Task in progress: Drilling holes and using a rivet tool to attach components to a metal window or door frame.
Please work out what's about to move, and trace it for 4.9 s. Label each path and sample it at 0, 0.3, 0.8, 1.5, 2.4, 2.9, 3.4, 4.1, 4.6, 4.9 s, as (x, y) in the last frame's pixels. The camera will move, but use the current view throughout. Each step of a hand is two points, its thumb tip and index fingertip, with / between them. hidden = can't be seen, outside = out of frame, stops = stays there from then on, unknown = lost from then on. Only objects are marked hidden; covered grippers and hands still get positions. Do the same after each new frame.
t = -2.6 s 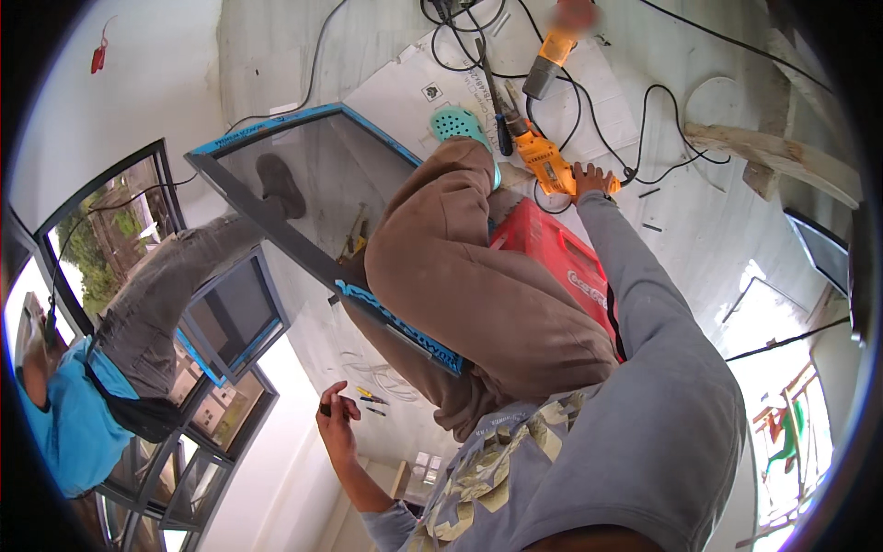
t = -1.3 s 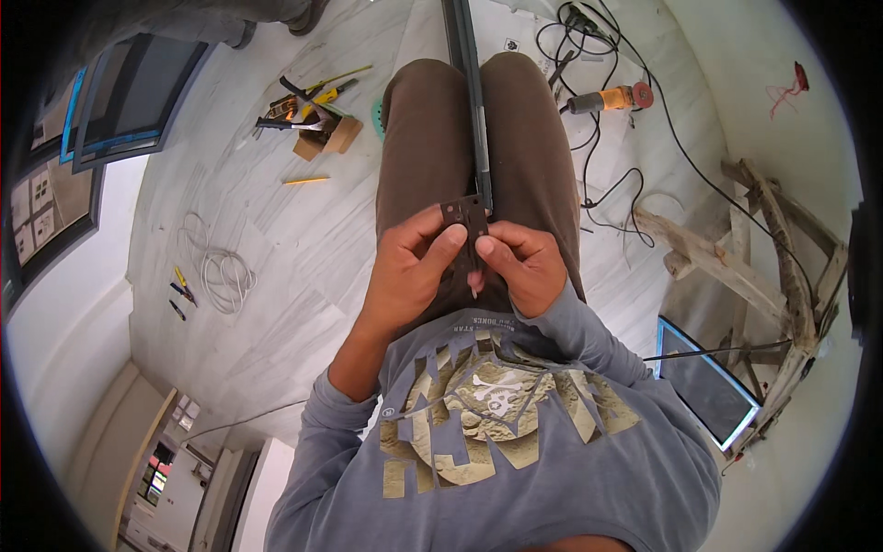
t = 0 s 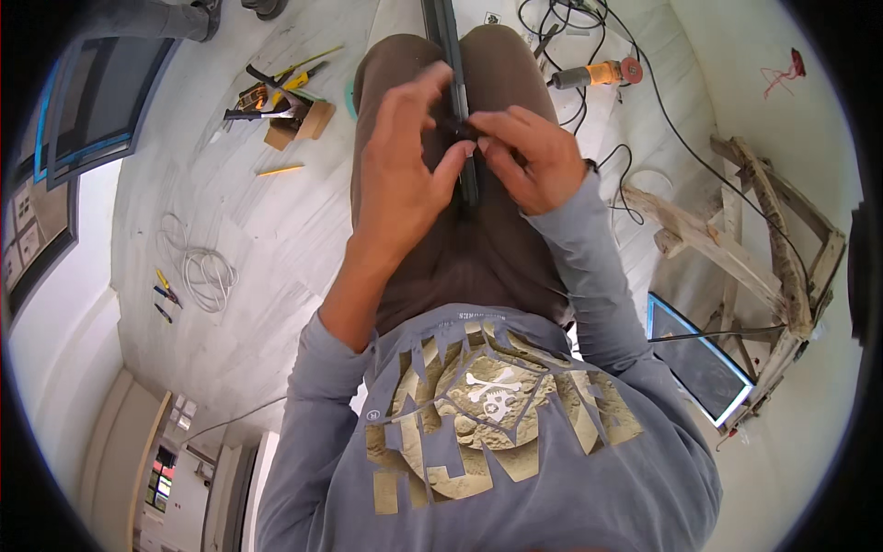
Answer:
small dark metal hinge: (461, 128) (488, 123) (460, 111) (462, 101) (451, 107) (452, 122) (452, 122) (447, 117) (444, 112) (448, 109)
left hand: (465, 124)/(452, 99) (470, 150)/(461, 147) (464, 121)/(448, 122) (474, 128)/(464, 126) (456, 115)/(443, 118) stops
right hand: (481, 129)/(480, 99) (482, 130)/(482, 116) (466, 119)/(474, 106) (481, 120)/(488, 116) (462, 138)/(478, 142) (474, 139)/(471, 133) (468, 147)/(472, 130) (447, 176)/(465, 137) (437, 168)/(467, 110) (439, 166)/(468, 113)

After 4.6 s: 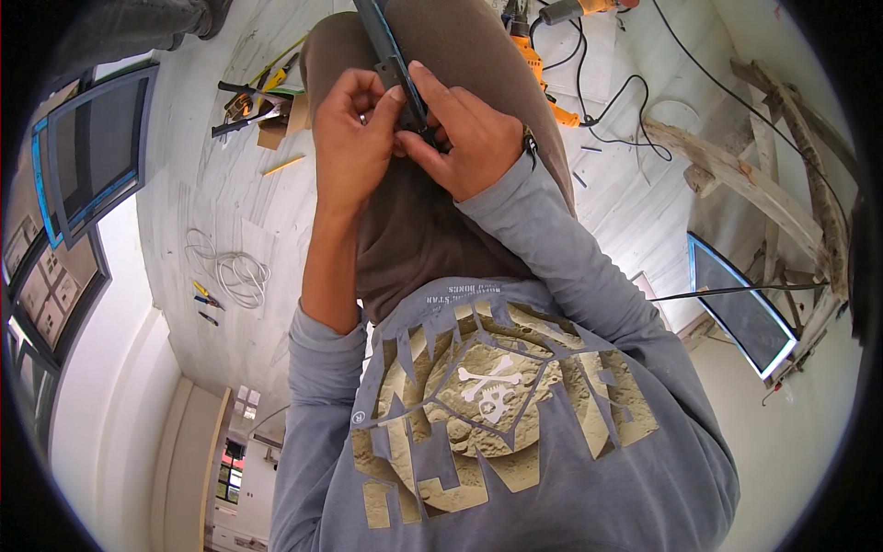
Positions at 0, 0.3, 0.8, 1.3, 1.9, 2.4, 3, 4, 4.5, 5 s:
right hand: (405, 146)/(418, 77) (406, 143)/(422, 79) (412, 123)/(421, 67) (412, 110)/(416, 73) (411, 128)/(419, 82) (406, 133)/(413, 85) (404, 141)/(412, 101) (560, 97)/(547, 88) (448, 146)/(453, 123) (425, 148)/(439, 127)

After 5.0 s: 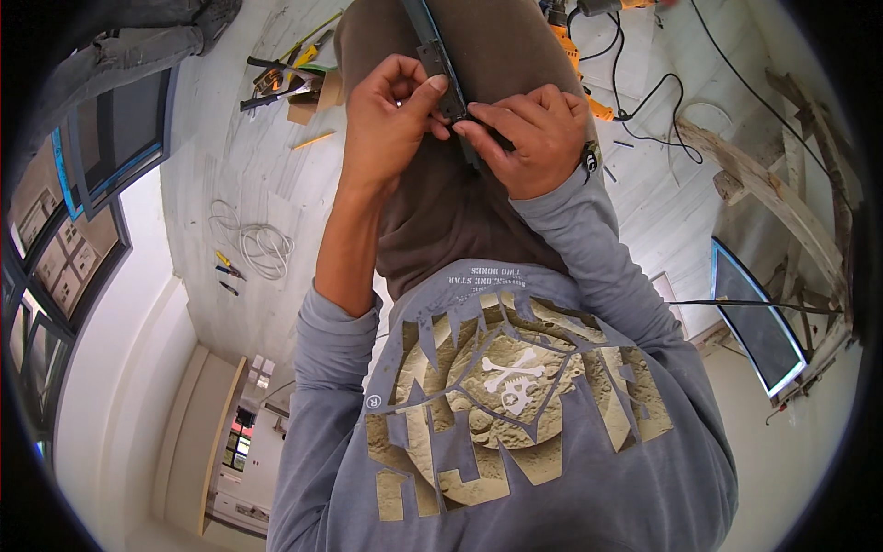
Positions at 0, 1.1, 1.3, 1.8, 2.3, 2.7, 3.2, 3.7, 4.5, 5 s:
orange corded electric drill: (567, 51) (556, 71) (559, 74) (572, 56) (701, 95) (760, 230) (689, 216) (682, 198) (647, 245) (659, 260)
small dark metal hinge: (440, 76) (421, 115) (418, 126) (435, 98) (453, 72) (461, 70) (469, 66) (475, 65) (474, 71) (477, 77)
dark metal screen frame with blue tape: (424, 28) outside outside (406, 1) outside outside outside outside outside outside
left hand: (445, 80)/(432, 86) (416, 114)/(407, 112) (420, 125)/(408, 121) (440, 103)/(424, 108) (460, 80)/(441, 91) (465, 76)/(446, 89) (471, 76)/(452, 86) (473, 73)/(454, 83) (471, 83)/(455, 90) (475, 91)/(456, 96)
right hand: (462, 133)/(476, 113) (558, 116)/(579, 84) (558, 117)/(579, 85) (575, 95)/(593, 64) (704, 170)/(699, 149) (738, 468)/(744, 330) (671, 480)/(724, 339) (683, 449)/(710, 354) (657, 481)/(631, 426) (638, 521)/(620, 456)

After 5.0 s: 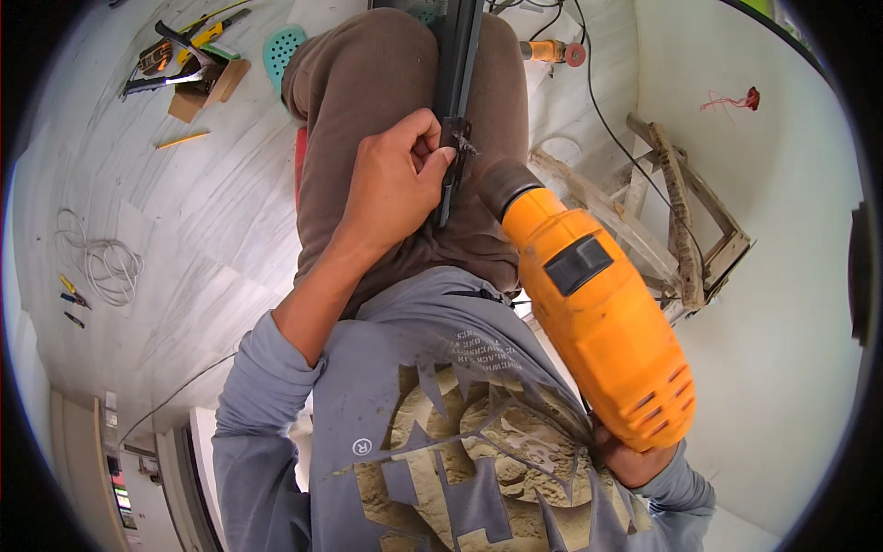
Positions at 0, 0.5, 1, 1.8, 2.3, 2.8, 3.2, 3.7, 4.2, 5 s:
orange corded electric drill: (596, 310) (585, 316) (592, 312) (587, 300) (590, 290) (687, 294) (745, 300) (708, 285) (681, 280) (596, 287)
small dark metal hinge: (454, 142) (454, 142) (453, 141) (454, 140) (453, 138) (438, 132) (426, 126) (426, 121) (498, 211) (498, 211)
dark metal screen frame with blue tape: (458, 58) (457, 58) (456, 60) (455, 47) (456, 44) (436, 8) outside outside (541, 11) (541, 11)
left hand: (446, 153)/(431, 155) (445, 152)/(431, 153) (444, 151)/(430, 152) (448, 149)/(433, 146) (444, 144)/(432, 145) (436, 134)/(421, 137) (428, 124)/(413, 128) (421, 118)/(412, 117) (675, 288)/(668, 216) (646, 359)/(656, 284)
right hand: (607, 435)/(585, 407) (602, 436)/(582, 408) (596, 440)/(581, 412) (586, 430)/(588, 403) (591, 432)/(592, 393) (667, 432)/(643, 362) (707, 386)/(684, 342) (679, 365)/(656, 325) (613, 346)/(613, 309) (527, 308)/(542, 284)

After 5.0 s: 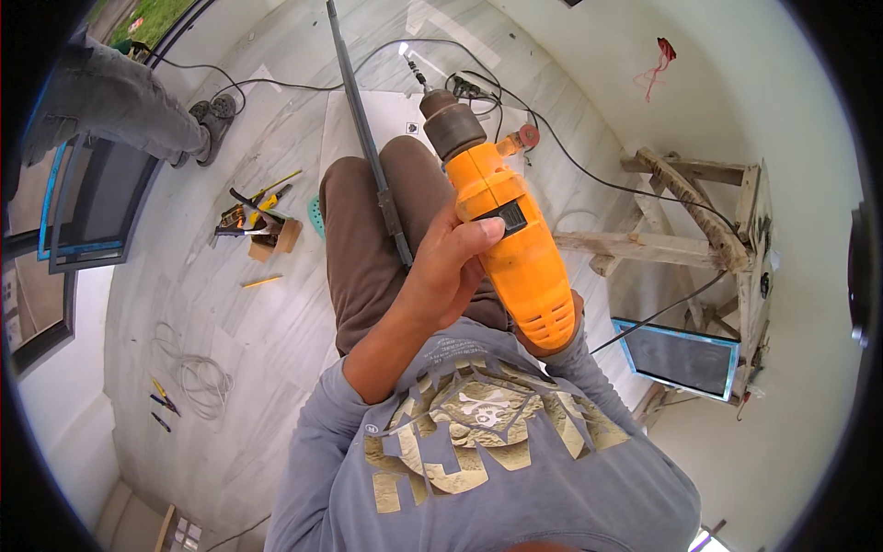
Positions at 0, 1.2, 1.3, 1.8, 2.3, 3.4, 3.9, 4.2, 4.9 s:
orange corded electric drill: (510, 241) (531, 240) (532, 244) (535, 248) (537, 251) (493, 192) (442, 213) (451, 220) (438, 214)
left hand: (493, 220)/(519, 192) (545, 220)/(546, 193) (543, 216)/(546, 195) (554, 228)/(551, 199) (555, 231)/(553, 202) (434, 138)/(512, 145) (372, 152)/(480, 170) (386, 156)/(488, 179) (404, 158)/(466, 168)
right hand: (510, 315)/(508, 285) (505, 307)/(522, 274) (507, 306)/(526, 273) (506, 309)/(525, 278) (504, 310)/(522, 283) (475, 294)/(484, 247) (448, 310)/(451, 269) (445, 317)/(452, 274) (429, 305)/(442, 253)

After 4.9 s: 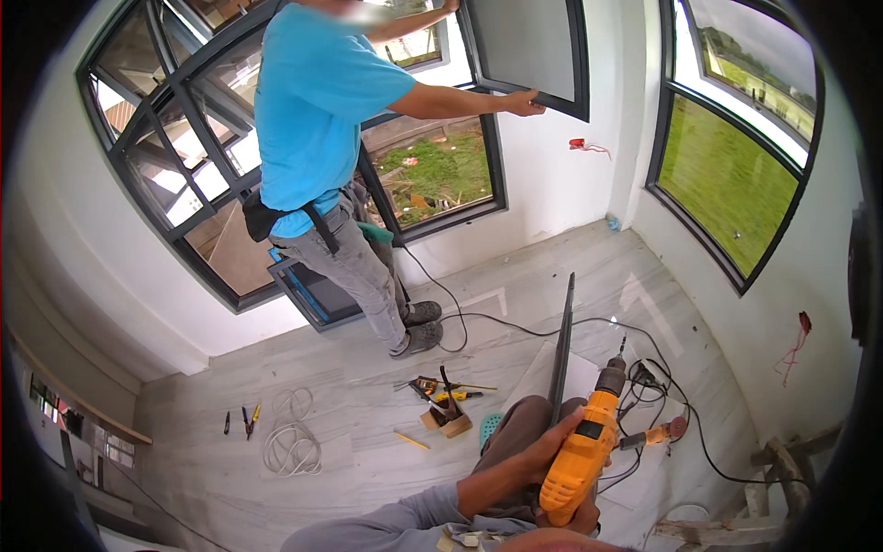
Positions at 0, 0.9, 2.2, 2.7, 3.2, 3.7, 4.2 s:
orange corded electric drill: (582, 448) (583, 421) (584, 449) (584, 448) (614, 424) (666, 408) (668, 415)
left hand: (581, 406)/(612, 426) (574, 387)/(604, 405) (588, 431)/(606, 420) (576, 422)/(599, 412) (585, 387)/(621, 401) (675, 421)/(658, 392) (681, 429)/(660, 400)
right hand: (541, 505)/(570, 478) (556, 488)/(573, 459) (549, 499)/(578, 474) (567, 506)/(610, 473) (592, 492)/(592, 473) (630, 470)/(654, 460) (633, 466)/(653, 456)

